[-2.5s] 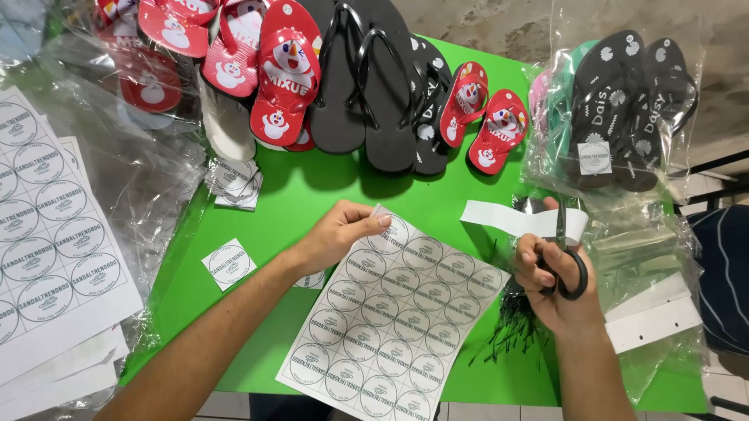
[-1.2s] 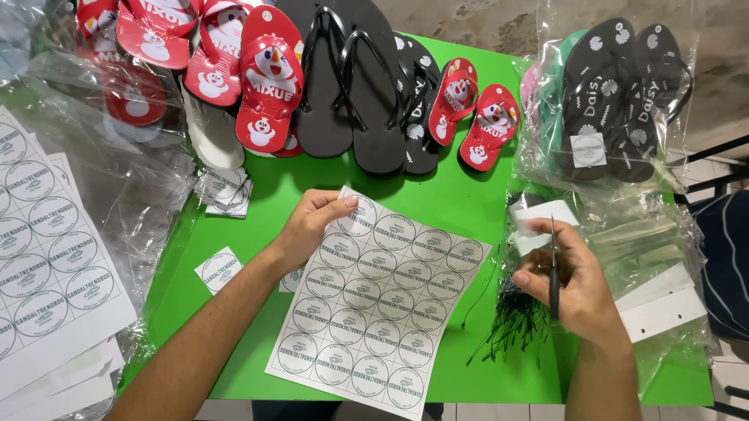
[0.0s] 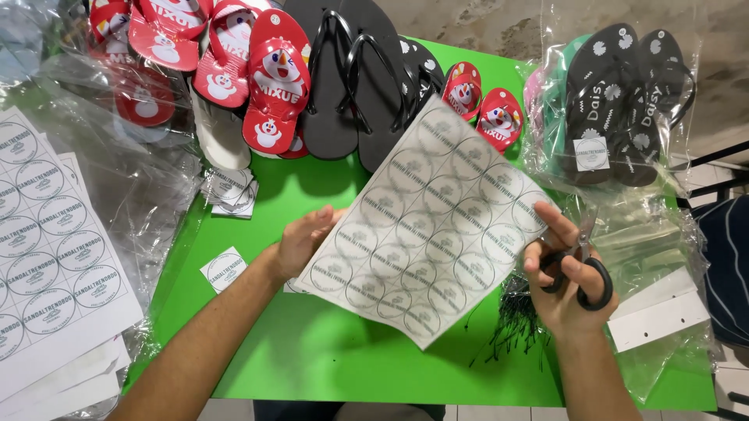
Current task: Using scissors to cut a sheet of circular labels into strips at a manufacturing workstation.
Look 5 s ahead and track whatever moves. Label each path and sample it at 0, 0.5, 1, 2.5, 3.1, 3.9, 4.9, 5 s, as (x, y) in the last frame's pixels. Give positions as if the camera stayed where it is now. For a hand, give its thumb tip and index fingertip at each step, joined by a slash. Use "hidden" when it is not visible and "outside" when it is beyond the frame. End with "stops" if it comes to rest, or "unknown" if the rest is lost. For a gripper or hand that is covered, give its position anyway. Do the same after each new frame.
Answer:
white sheet of circular labels: (424, 222) (434, 187) (403, 203) (337, 201) (336, 210) (360, 202) (353, 174) (353, 173)
black-handled scissors: (582, 258) (537, 266) (517, 292) (498, 290) (493, 304) (501, 285) (466, 288) (463, 294)
left hand: (330, 212)/(367, 227) (355, 221)/(356, 143) (332, 217)/(348, 191) (304, 240)/(320, 223) (325, 255)/(345, 243) (410, 310)/(412, 295) (405, 249)/(422, 269) (404, 249)/(427, 258)
right hand: (565, 264)/(545, 212) (511, 279)/(492, 232) (486, 302)/(462, 271) (471, 310)/(443, 254) (466, 325)/(437, 269) (482, 301)/(448, 255) (450, 293)/(438, 292) (447, 299)/(436, 301)

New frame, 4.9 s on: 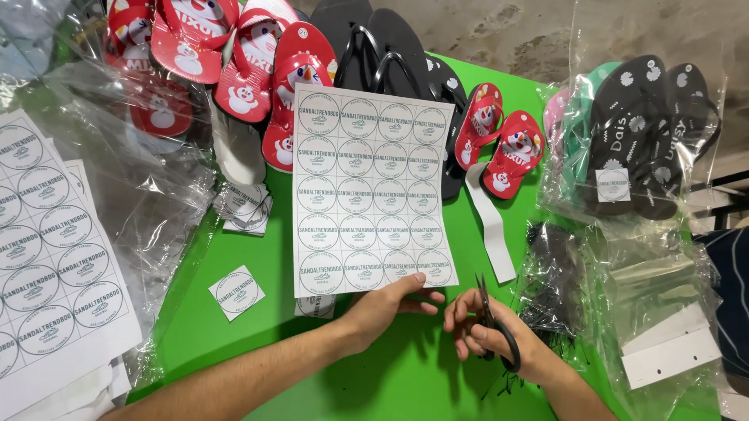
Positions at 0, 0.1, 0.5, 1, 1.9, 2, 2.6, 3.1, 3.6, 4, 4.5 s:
white sheet of circular labels: (372, 193) (373, 193) (366, 192) (356, 191) stops
black-handled scissors: (489, 322) (486, 328) (482, 326) (478, 317) (464, 322) (462, 323) stops
left hand: (424, 275)/(439, 294) (424, 276)/(445, 285) (419, 272)/(446, 277) (417, 276)/(410, 301) (439, 271)/(442, 293) (440, 273)/(444, 277) (446, 277)/(442, 324) (446, 277)/(442, 324) (446, 277)/(443, 319) stops
right hand: (473, 327)/(457, 322) (471, 334)/(455, 332) (463, 332)/(455, 332) (450, 323)/(450, 320) (441, 333)/(439, 336) (439, 335)/(439, 339) (436, 334)/(439, 337) stops

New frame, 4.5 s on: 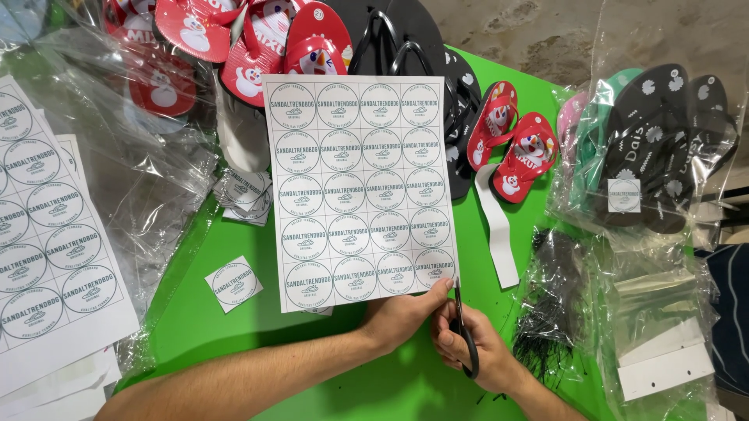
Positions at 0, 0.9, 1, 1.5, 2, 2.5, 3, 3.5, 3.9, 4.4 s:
left hand: (451, 279)/(446, 320) (448, 273)/(453, 270) (449, 275)/(449, 307) (446, 271)/(446, 251) (446, 271)/(448, 254) (445, 270)/(448, 265) (445, 272)/(447, 279) (447, 273)/(448, 304) (445, 275)/(447, 292) (446, 275)/(446, 300)

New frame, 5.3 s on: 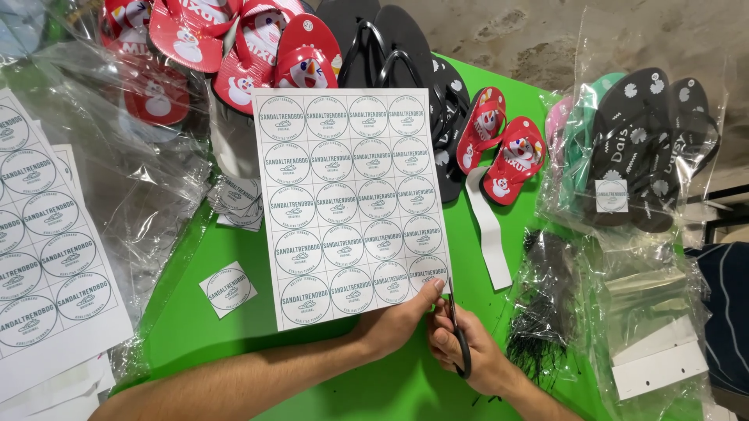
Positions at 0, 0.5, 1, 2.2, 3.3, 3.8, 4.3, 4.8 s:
left hand: (440, 278)/(440, 303) (441, 278)/(443, 307) (442, 278)/(442, 306) (443, 282)/(448, 317) (444, 281)/(447, 317) (442, 281)/(450, 281) (443, 285)/(454, 307) (444, 286)/(452, 317)

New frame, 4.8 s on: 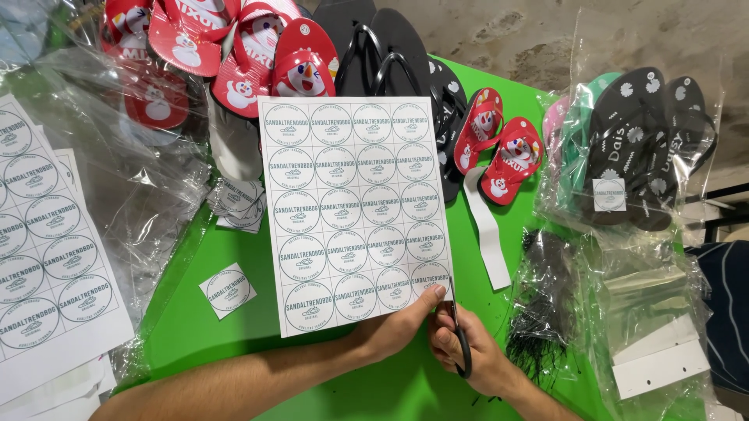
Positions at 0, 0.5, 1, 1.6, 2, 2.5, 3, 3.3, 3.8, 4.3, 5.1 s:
left hand: (442, 285)/(451, 316) (441, 286)/(450, 304) (441, 287)/(453, 314) (442, 287)/(452, 309) (443, 289)/(453, 316) (444, 287)/(452, 298) (443, 289)/(454, 311) (444, 291)/(451, 315) (445, 291)/(451, 322) (445, 293)/(451, 321) (442, 291)/(449, 310)

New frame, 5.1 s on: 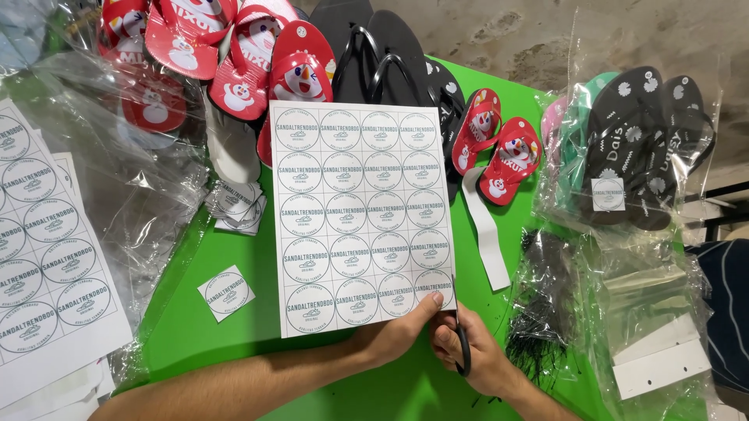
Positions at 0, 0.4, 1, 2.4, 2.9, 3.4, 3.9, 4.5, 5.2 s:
left hand: (440, 292)/(446, 311) (440, 294)/(449, 319) (441, 293)/(449, 318) (445, 300)/(455, 324) (445, 301)/(455, 321) (447, 300)/(454, 321) (446, 299)/(453, 314) (447, 301)/(461, 321) (448, 303)/(463, 324)
right hand: (439, 331)/(449, 336) (440, 330)/(447, 333) (439, 328)/(444, 334) (441, 329)/(435, 331) stops

